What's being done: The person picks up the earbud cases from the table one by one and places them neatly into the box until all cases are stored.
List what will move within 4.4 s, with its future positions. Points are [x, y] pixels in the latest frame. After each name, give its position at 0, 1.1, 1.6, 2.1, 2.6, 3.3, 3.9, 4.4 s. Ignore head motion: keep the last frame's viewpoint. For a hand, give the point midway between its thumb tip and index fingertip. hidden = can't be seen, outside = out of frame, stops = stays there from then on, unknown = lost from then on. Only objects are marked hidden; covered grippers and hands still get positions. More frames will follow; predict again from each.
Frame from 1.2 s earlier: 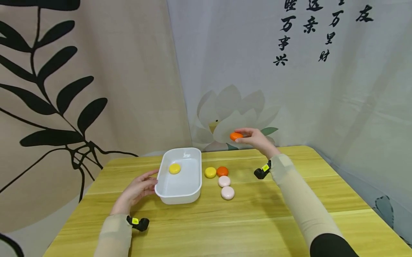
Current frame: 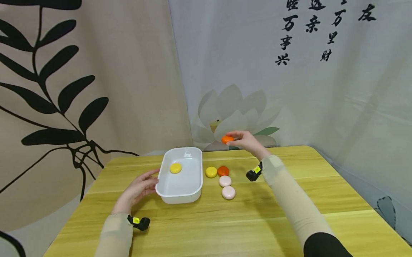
orange earbud case: [227, 140] [214, 140] [210, 139] [204, 140] [200, 141] [191, 140] [186, 139] [182, 139]
right hand: [222, 139] [210, 139] [204, 139] [199, 140] [194, 140] [187, 140] [181, 138] [178, 139]

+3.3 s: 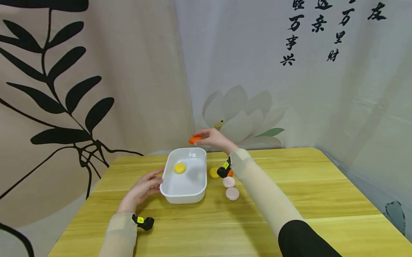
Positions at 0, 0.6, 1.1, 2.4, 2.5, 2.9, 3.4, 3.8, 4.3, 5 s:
orange earbud case: [195, 140] [189, 139] [186, 139] [184, 145] [184, 145] [185, 145] [185, 148] [185, 149] [187, 152] [188, 160]
right hand: [191, 140] [184, 139] [182, 139] [180, 144] [180, 144] [180, 145] [180, 147] [180, 149] [181, 151] [183, 160]

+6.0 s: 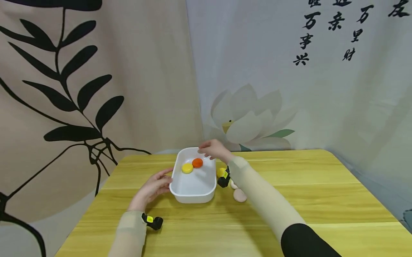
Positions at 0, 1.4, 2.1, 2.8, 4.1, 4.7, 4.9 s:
pale pink earbud case: [240, 195] [240, 195] [241, 196] [241, 196] [244, 185] [248, 177] [249, 174]
right hand: [195, 150] [236, 187] [236, 195] [236, 197] [238, 185] [243, 176] [243, 173]

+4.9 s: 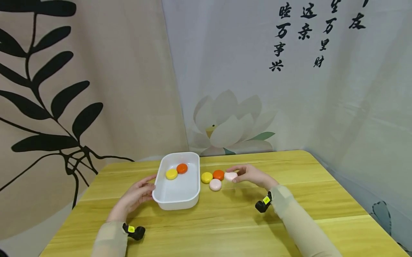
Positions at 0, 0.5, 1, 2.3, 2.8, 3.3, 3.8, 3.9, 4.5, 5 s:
pale pink earbud case: [231, 176] [232, 172] [234, 169] [236, 160] [236, 157] [236, 156] [236, 156] [236, 156] [235, 152] [231, 151]
right hand: [226, 176] [227, 172] [228, 169] [230, 161] [231, 158] [231, 157] [231, 156] [231, 156] [229, 153] [226, 152]

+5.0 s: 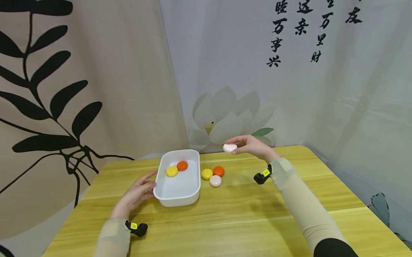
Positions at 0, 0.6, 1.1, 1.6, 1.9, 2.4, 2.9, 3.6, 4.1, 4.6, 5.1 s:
pale pink earbud case: [230, 148] [226, 147] [221, 147] [215, 147] [211, 146] [203, 144] [199, 145] [189, 148] [184, 149] [180, 149] [178, 151]
right hand: [225, 148] [221, 147] [216, 147] [210, 147] [206, 146] [198, 144] [194, 145] [184, 148] [179, 150] [175, 150] [172, 152]

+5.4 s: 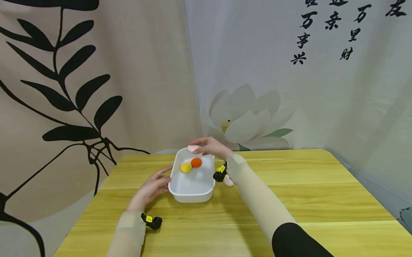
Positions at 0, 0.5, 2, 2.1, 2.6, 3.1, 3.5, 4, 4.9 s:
pale pink earbud case: [194, 148] [191, 148] [184, 159] [183, 160] [183, 169] [183, 171] [184, 176] stops
right hand: [187, 149] [185, 149] [177, 159] [177, 160] [178, 167] [178, 170] [179, 170] [181, 161] [238, 159]

